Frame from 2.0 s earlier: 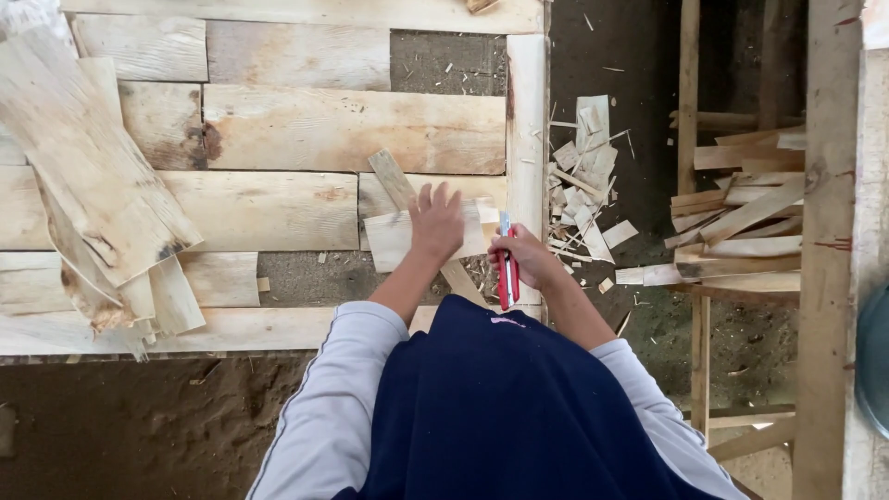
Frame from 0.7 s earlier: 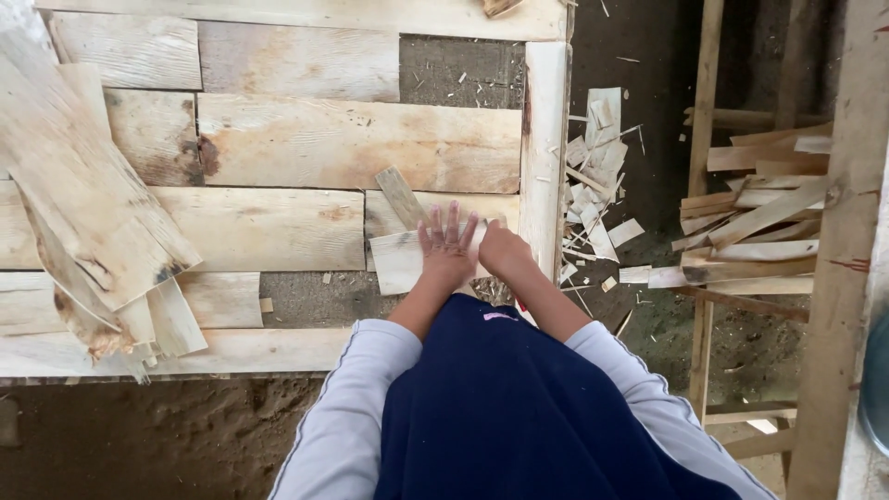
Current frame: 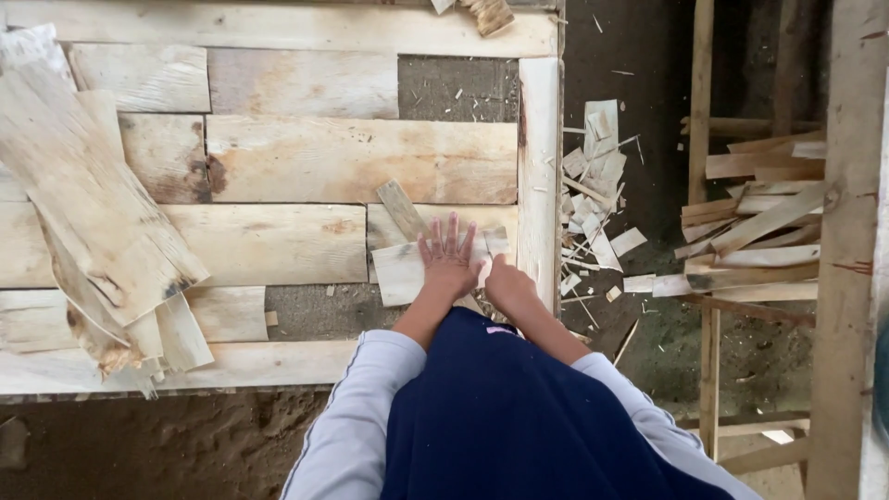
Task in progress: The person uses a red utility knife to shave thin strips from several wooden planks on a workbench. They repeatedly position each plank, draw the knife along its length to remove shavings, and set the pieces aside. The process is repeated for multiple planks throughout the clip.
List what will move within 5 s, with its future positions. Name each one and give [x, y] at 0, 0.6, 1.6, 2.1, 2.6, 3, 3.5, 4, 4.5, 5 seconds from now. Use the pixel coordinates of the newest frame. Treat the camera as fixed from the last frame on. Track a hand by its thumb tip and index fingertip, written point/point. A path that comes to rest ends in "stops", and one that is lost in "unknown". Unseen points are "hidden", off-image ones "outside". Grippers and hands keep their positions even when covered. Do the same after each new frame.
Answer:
red utility knife: hidden hidden [497, 259] [515, 269] [533, 278] [525, 286] [553, 179] [535, 116] [530, 109] [532, 97]
short white veneer piece: [435, 267] [434, 267] [435, 266] [433, 267] [430, 270] [440, 261] [491, 126] [465, 84] stops
left hand: [484, 261]/[473, 226] [483, 259]/[474, 227] [486, 261]/[475, 225] [483, 263]/[475, 225] [483, 264]/[480, 237] [490, 243]/[503, 226] [467, 187]/[462, 152] [461, 141]/[451, 102] [465, 135]/[452, 99] [465, 130]/[454, 100]
right hand: [495, 275]/[496, 274] [485, 252]/[488, 253] [496, 271]/[502, 273] [498, 259]/[511, 258] [515, 256]/[527, 249] [503, 279]/[512, 268] [541, 156]/[557, 150] [518, 98]/[530, 88] stops

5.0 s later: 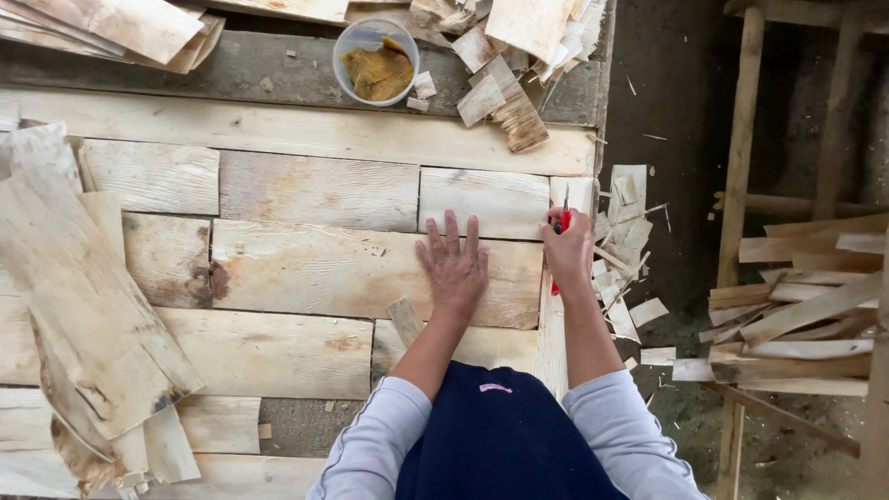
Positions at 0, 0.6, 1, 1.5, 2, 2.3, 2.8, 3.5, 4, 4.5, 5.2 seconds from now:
red utility knife: [561, 228] [561, 228] [563, 228] [564, 226] [565, 226] [565, 226] [564, 226] [562, 227] [571, 253] [502, 363] [472, 433]
narrow flat wooden stick: [408, 324] [408, 324] [408, 324] [408, 324] [408, 324] [408, 324] [408, 324] [408, 324] [408, 324] [408, 324] [446, 404]
left hand: [485, 251]/[475, 219] [487, 250]/[475, 217] [486, 247]/[473, 217] [469, 247]/[469, 244] [467, 246]/[469, 242] [467, 247]/[469, 242] [467, 245]/[469, 241] [469, 242]/[466, 234] [478, 254]/[470, 238] [467, 374]/[466, 349] [442, 435]/[435, 401]
right hand: [545, 226]/[553, 217] [544, 229]/[551, 218] [547, 230]/[552, 219] [545, 228]/[551, 221] [544, 229]/[552, 222] [544, 229]/[552, 221] [544, 229]/[553, 221] [543, 231]/[552, 221] [552, 247]/[562, 241] [493, 373]/[498, 362] [463, 446]/[473, 436]

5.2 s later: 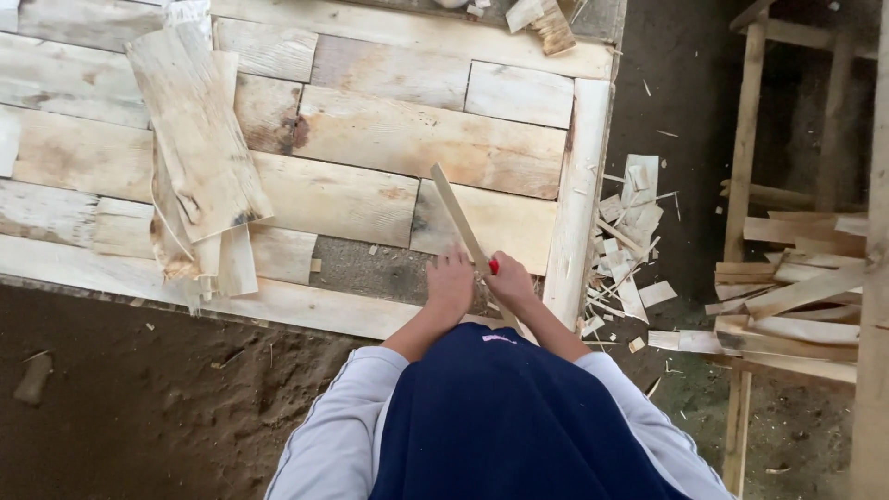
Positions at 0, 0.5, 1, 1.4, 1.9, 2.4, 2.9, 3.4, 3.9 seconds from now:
red utility knife: [493, 267] [390, 234] [325, 219] [280, 213] [310, 221] [255, 235] [256, 221] [245, 194] [243, 182]
narrow flat wooden stick: [472, 243] [362, 209] [291, 201] [251, 187] stops
wide tan veneer sheet with dark knot: [197, 129] [197, 129] [187, 128] [214, 125] [300, 124] [212, 139] [129, 168] [148, 180] [157, 181]
bunch of ragged-ended veneer sheets: [175, 247] [175, 247] [175, 247] [175, 247] [180, 170] [199, 228] [183, 283] [181, 285] [200, 284]
long white speckled veneer strip: [187, 12] [187, 12] [187, 12] [187, 12] [187, 12] [187, 12] [187, 12] [223, 107] [218, 101]
left hand: [465, 279]/[461, 252] [317, 228]/[322, 220] [194, 207]/[151, 179] [180, 187]/[176, 175] [146, 203]/[126, 174] [163, 200]/[172, 193] [103, 214]/[119, 207] [105, 214]/[101, 208] [143, 222]/[128, 212]
right hand: [484, 276]/[493, 272] [370, 241]/[382, 227] [318, 223]/[326, 211] [247, 199]/[268, 191] [295, 195]/[303, 187] [231, 218]/[238, 208] [228, 224]/[247, 217] [226, 203]/[239, 201] [219, 185]/[236, 176]

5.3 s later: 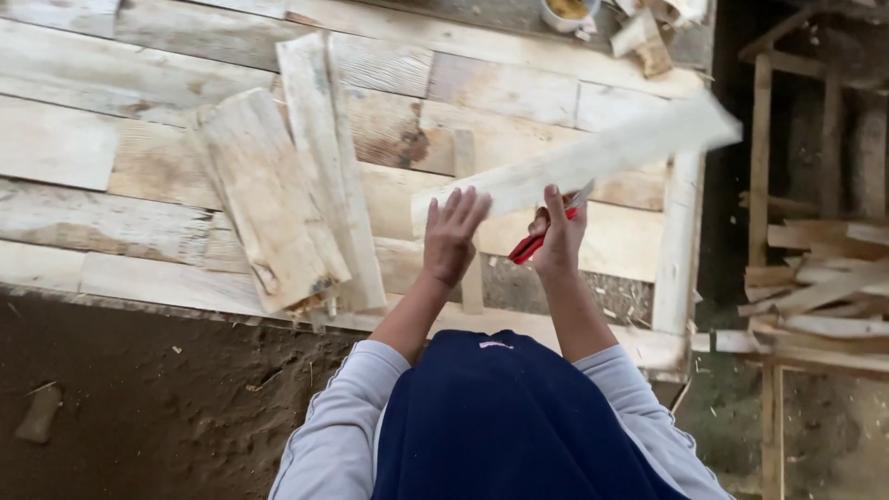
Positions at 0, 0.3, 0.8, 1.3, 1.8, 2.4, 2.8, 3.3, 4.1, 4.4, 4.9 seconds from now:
red utility knife: [542, 235] [611, 288] [626, 325] [600, 359] [600, 301] [636, 311] [674, 315] [682, 307] [648, 280] [609, 295] [634, 290]
narrow flat wooden stick: [469, 264] [469, 264] [469, 264] [482, 217] [510, 212] [642, 268] [696, 272] [700, 268] [639, 248] [637, 245] [631, 240]
long white speckled veneer strip: [576, 164] [656, 218] [646, 265] [603, 286] [601, 287] [599, 285] [607, 285] [602, 280] [553, 284] stops
left hand: [466, 223]/[489, 197] [517, 257]/[537, 238] [558, 284]/[576, 274] [487, 279]/[457, 265] [495, 278]/[491, 276] [574, 304]/[568, 294] [596, 317]/[595, 272] [586, 304]/[599, 279] [534, 310]/[562, 284] [543, 312]/[545, 284] [538, 313]/[532, 280]
right hand: [552, 184]/[556, 197] [622, 255]/[630, 247] [636, 286]/[643, 293] [607, 316]/[604, 325] [598, 307]/[600, 296] [620, 290]/[621, 284] [665, 293]/[668, 290] [670, 292]/[672, 289] [636, 280]/[640, 273] [596, 297]/[600, 285] [621, 300]/[638, 290]

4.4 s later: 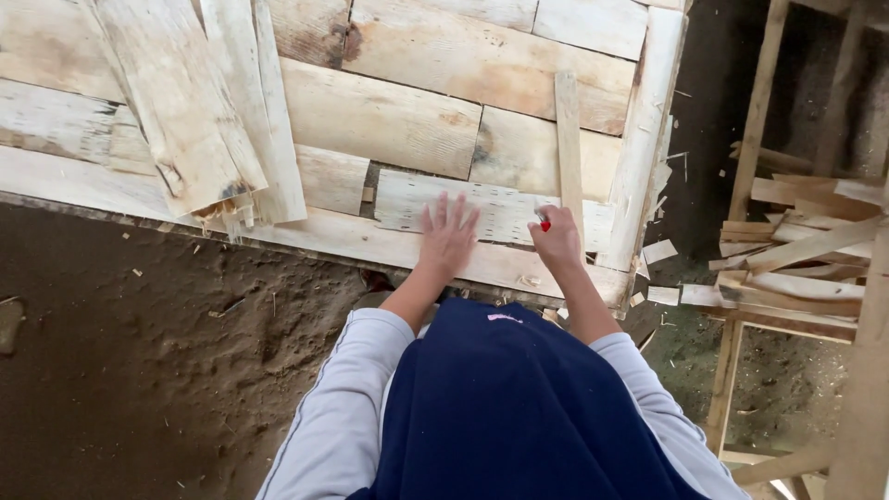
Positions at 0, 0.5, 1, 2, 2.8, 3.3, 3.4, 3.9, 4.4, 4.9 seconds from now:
red utility knife: [545, 224] [573, 221] [601, 201] [547, 197] [542, 196] [540, 196] [539, 196] [541, 197] [535, 219] [593, 218]
narrow flat wooden stick: [569, 164] [569, 161] [588, 141] stops
long white speckled veneer strip: [493, 214] [492, 213] [491, 213] [476, 214] [473, 212] [473, 211] [473, 212] [472, 212] [475, 211] [482, 214]
left hand: [475, 239]/[479, 209] [469, 240]/[467, 204] [466, 237]/[465, 204] [466, 236]/[456, 201] [467, 237]/[451, 199] [465, 237]/[451, 198] [466, 236]/[451, 198] [466, 236]/[451, 198] [468, 238]/[454, 199] [496, 244]/[501, 211]
right hand: [531, 225]/[537, 213] [558, 230]/[578, 221] [592, 205]/[608, 192] [538, 205]/[537, 203] [536, 203]/[534, 203] [537, 204]/[533, 204] [536, 203]/[533, 203] [535, 204]/[534, 203] [534, 223]/[538, 217] [578, 225]/[597, 213]

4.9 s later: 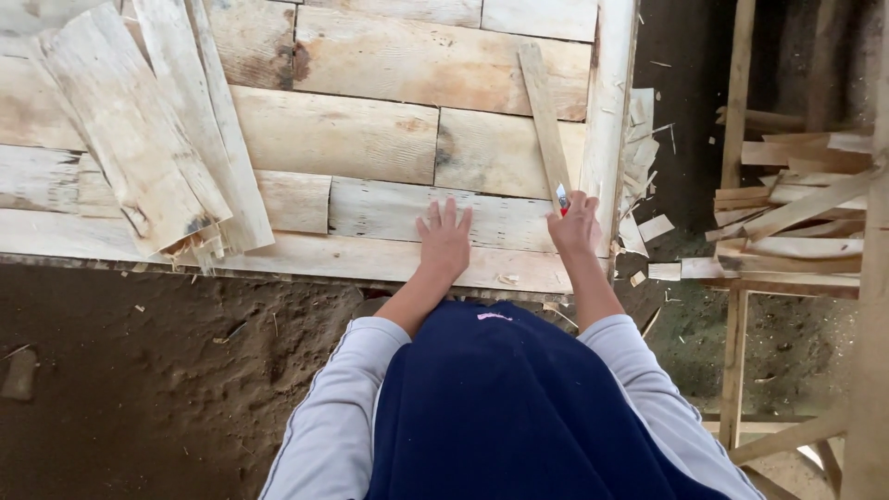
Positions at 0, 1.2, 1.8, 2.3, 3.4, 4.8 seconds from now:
red utility knife: [564, 207] [581, 272] [580, 272] [585, 278] [546, 219] [354, 211]
narrow flat wooden stick: [546, 132] [578, 123] stops
left hand: [466, 245]/[468, 212] [461, 241]/[467, 207] [464, 242]/[469, 207] [466, 242]/[470, 208] [447, 235]/[443, 201] [318, 213]/[316, 195]
right hand: [549, 217]/[568, 202] [532, 247]/[530, 244] [534, 248]/[531, 246] [539, 248]/[534, 245] [536, 233]/[545, 231] [353, 223]/[356, 207]

